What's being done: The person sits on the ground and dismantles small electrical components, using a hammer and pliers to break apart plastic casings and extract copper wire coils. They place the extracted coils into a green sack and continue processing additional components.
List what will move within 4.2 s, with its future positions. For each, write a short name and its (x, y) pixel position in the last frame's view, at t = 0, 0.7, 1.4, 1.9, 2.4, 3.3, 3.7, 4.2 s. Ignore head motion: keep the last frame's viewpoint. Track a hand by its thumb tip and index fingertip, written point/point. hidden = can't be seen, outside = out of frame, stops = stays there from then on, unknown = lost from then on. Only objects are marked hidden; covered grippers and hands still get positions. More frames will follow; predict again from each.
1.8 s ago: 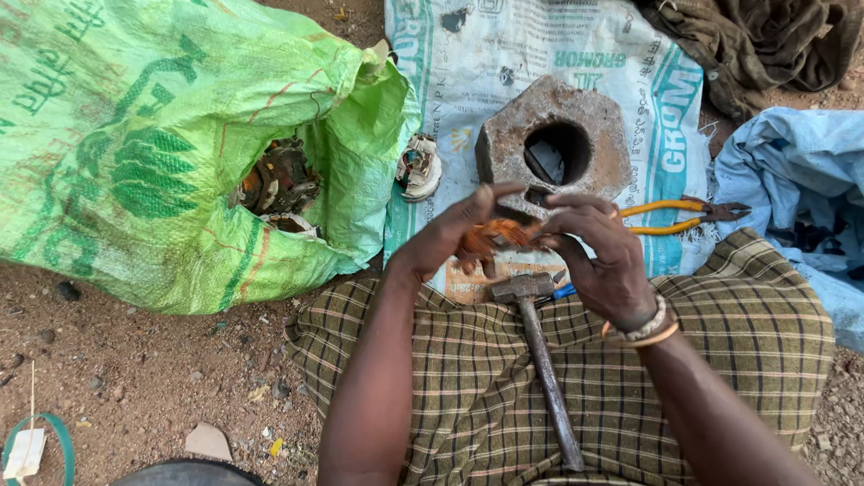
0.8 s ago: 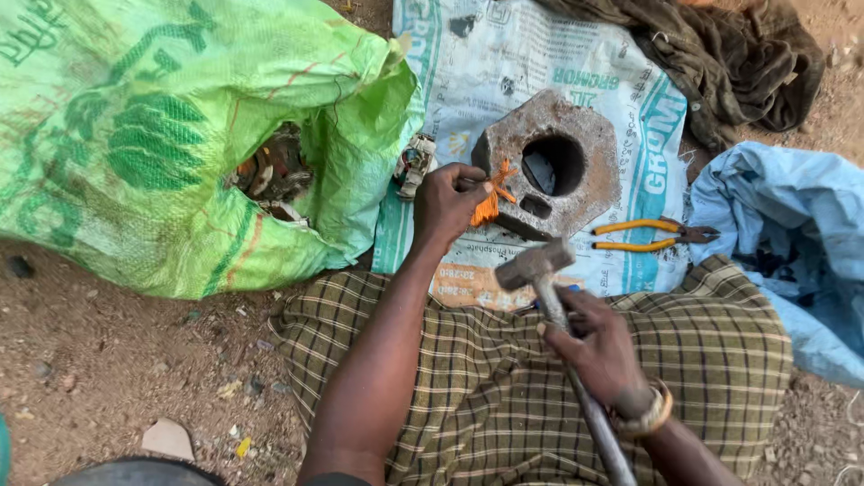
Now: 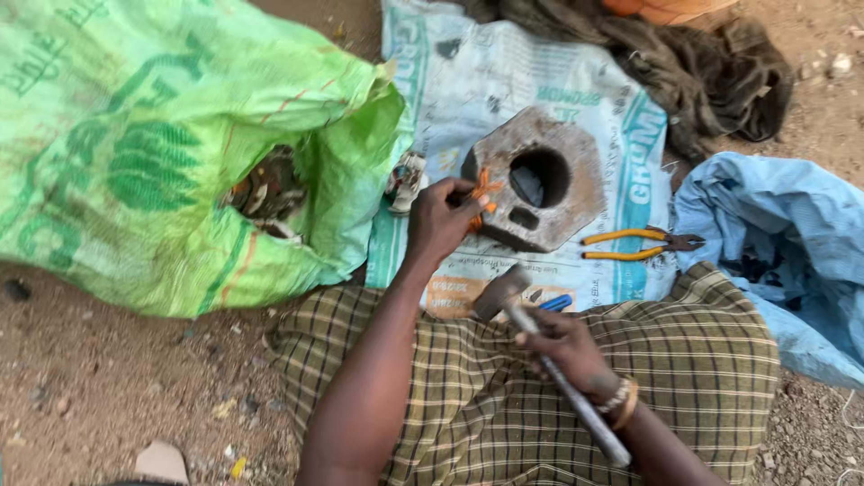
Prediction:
copper wire coil: (481, 200) (537, 235) (519, 226) (514, 241) (518, 240) (524, 244) (522, 240) (506, 239)
left hand: (490, 199)/(478, 186) (540, 231)/(537, 231) (520, 228)/(522, 221) (525, 231)/(523, 225) (523, 226)/(525, 218) (533, 238)/(531, 225) (522, 239)/(524, 223) (512, 216)/(507, 217)
right hand: (519, 339)/(519, 307) (549, 242)/(547, 230) (534, 249)/(538, 242) (540, 244)/(545, 232) (543, 241)/(552, 227) (558, 248)/(554, 233) (545, 243)/(540, 234) (526, 238)/(534, 228)

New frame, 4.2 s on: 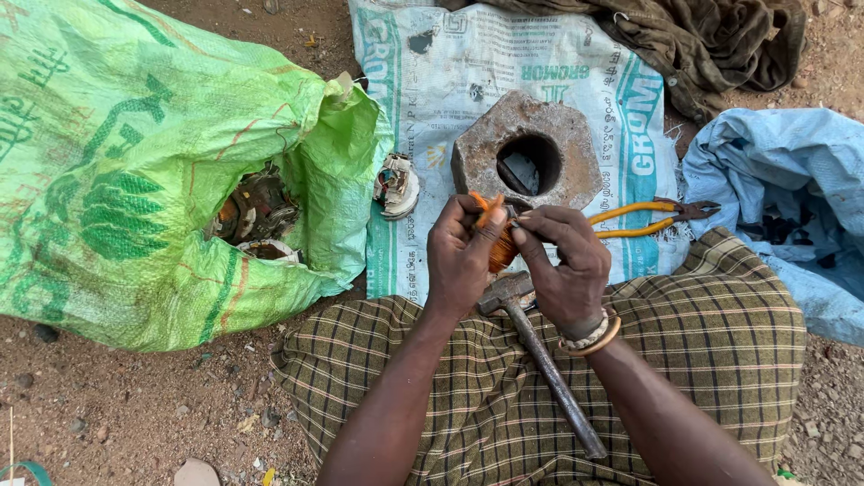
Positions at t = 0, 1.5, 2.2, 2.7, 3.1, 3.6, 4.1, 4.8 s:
copper wire coil: (497, 236) (489, 238) (493, 240) (500, 250) (497, 253) (494, 258) (489, 262) (488, 248)
left hand: (499, 212)/(496, 212) (500, 222)/(489, 197) (501, 241)/(509, 197) (492, 245)/(517, 221) (488, 241)/(508, 219) (492, 246)/(503, 228) (505, 248)/(504, 224) (501, 231)/(487, 215)
right hand: (517, 233)/(524, 221) (526, 229)/(523, 215) (532, 236)/(523, 221) (529, 239)/(523, 229) (530, 241)/(518, 229) (537, 239)/(528, 223) (546, 210)/(512, 219) (534, 228)/(507, 219)

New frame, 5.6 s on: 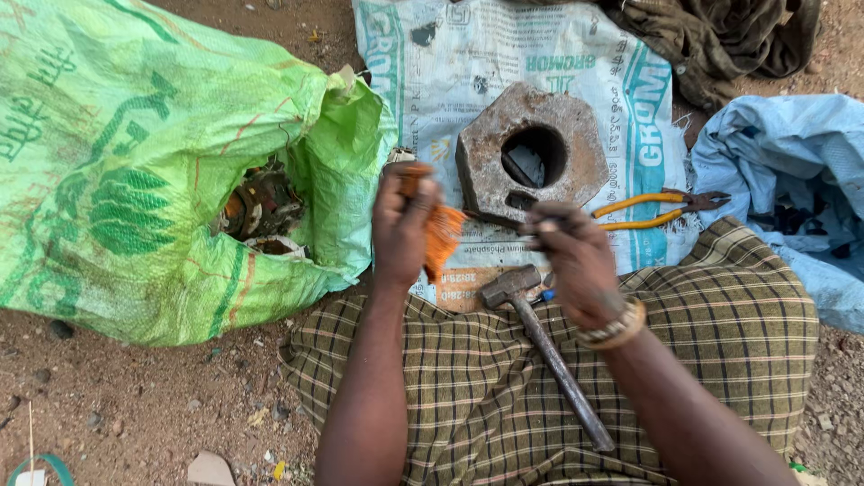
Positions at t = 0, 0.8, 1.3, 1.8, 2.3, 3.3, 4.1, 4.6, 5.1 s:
copper wire coil: (435, 223) (375, 209) (376, 204) (368, 198) (372, 199) (393, 185) (506, 242) (527, 252) (518, 251)
left hand: (429, 184)/(428, 177) (339, 170)/(342, 168) (332, 161)/(339, 163) (331, 162)/(332, 161) (334, 163)/(330, 155) (371, 146)/(374, 142) (463, 223)/(444, 188) (520, 237)/(521, 222) (507, 219)/(508, 214)
right hand: (549, 231)/(544, 220) (466, 241)/(453, 229) (783, 199)/(768, 187) (441, 219)/(451, 217) (460, 273)/(450, 261) outside (516, 264)/(526, 242) (545, 261)/(551, 239) (541, 246)/(548, 225)

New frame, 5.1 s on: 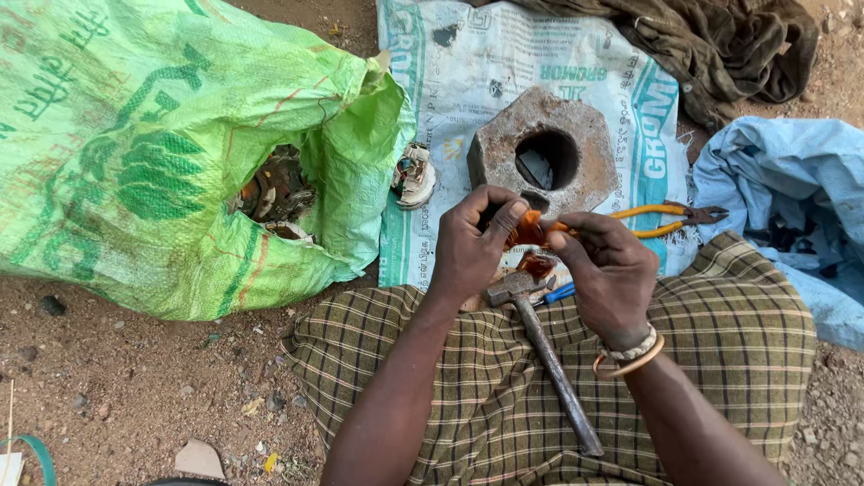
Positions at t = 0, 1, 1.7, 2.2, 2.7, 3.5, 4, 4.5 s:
copper wire coil: (535, 238) (532, 225) (500, 242) (505, 215) (508, 234) (508, 228) (522, 251) (526, 238)
left hand: (525, 206)/(524, 203) (529, 212)/(531, 205) (506, 206)/(507, 193) (522, 235)/(513, 193) (513, 225)/(514, 206) (512, 222)/(512, 215) (537, 234)/(530, 238) (531, 214)/(520, 223)
right hand: (558, 233)/(566, 213) (529, 238)/(546, 226) (526, 234)/(536, 214) (541, 218)/(540, 207) (537, 225)/(542, 217) (539, 233)/(549, 198) (547, 249)/(552, 239) (551, 265)/(551, 256)

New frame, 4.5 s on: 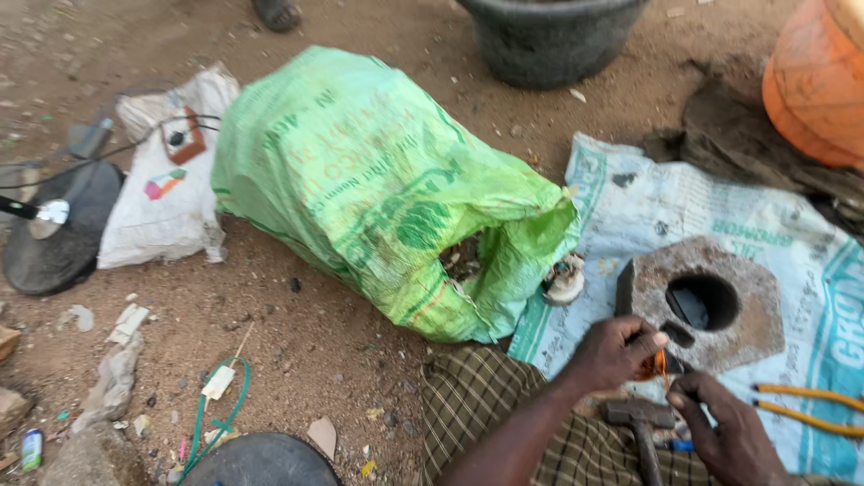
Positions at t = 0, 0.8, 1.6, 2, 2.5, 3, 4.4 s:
hammer with metal handle: (649, 466) hidden (648, 478) (655, 475) (661, 358) (652, 363) (619, 452)
copper wire coil: (653, 364) (652, 366) (622, 316) (620, 312) (617, 309) (610, 306) (640, 342)
left hand: (663, 342)/(651, 350) (661, 384)/(647, 364) (618, 329)/(617, 314) (609, 317)/(610, 304) (611, 314)/(610, 270) (612, 314)/(605, 261) (632, 352)/(646, 314)
right hand: (677, 402)/(679, 394) (665, 373)/(673, 361) (628, 425)/(648, 439) (630, 449)/(626, 454) (655, 365)/(685, 321) (648, 376)/(672, 335) (664, 354)/(671, 341)

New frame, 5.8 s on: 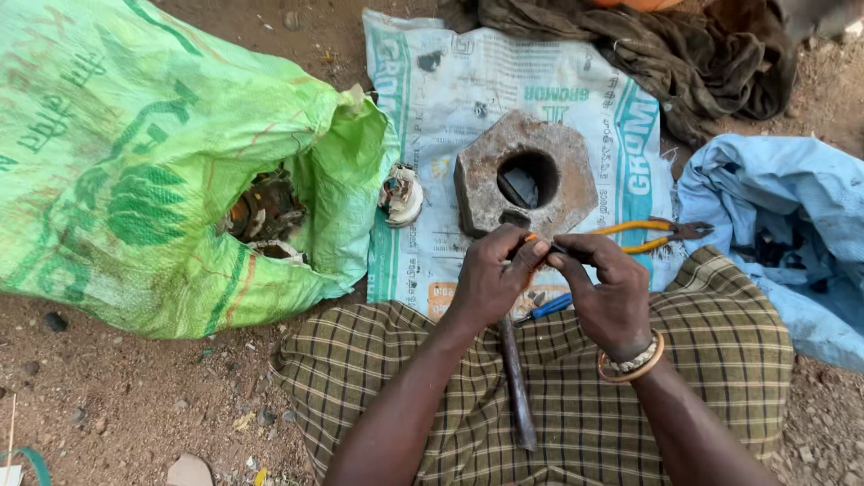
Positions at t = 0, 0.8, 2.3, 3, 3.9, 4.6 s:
copper wire coil: (531, 250) (531, 270) (529, 288) (521, 275) hidden (488, 248)
left hand: (545, 247)/(535, 249) (535, 246)/(531, 249) (535, 245)/(535, 245) (532, 250)/(532, 250) (532, 258)/(526, 251) (474, 224)/(482, 225)
right hand: (557, 257)/(562, 240) (548, 261)/(552, 255) (557, 251)/(560, 252) (550, 265)/(551, 252) (530, 263)/(544, 268) (601, 263)/(579, 260)

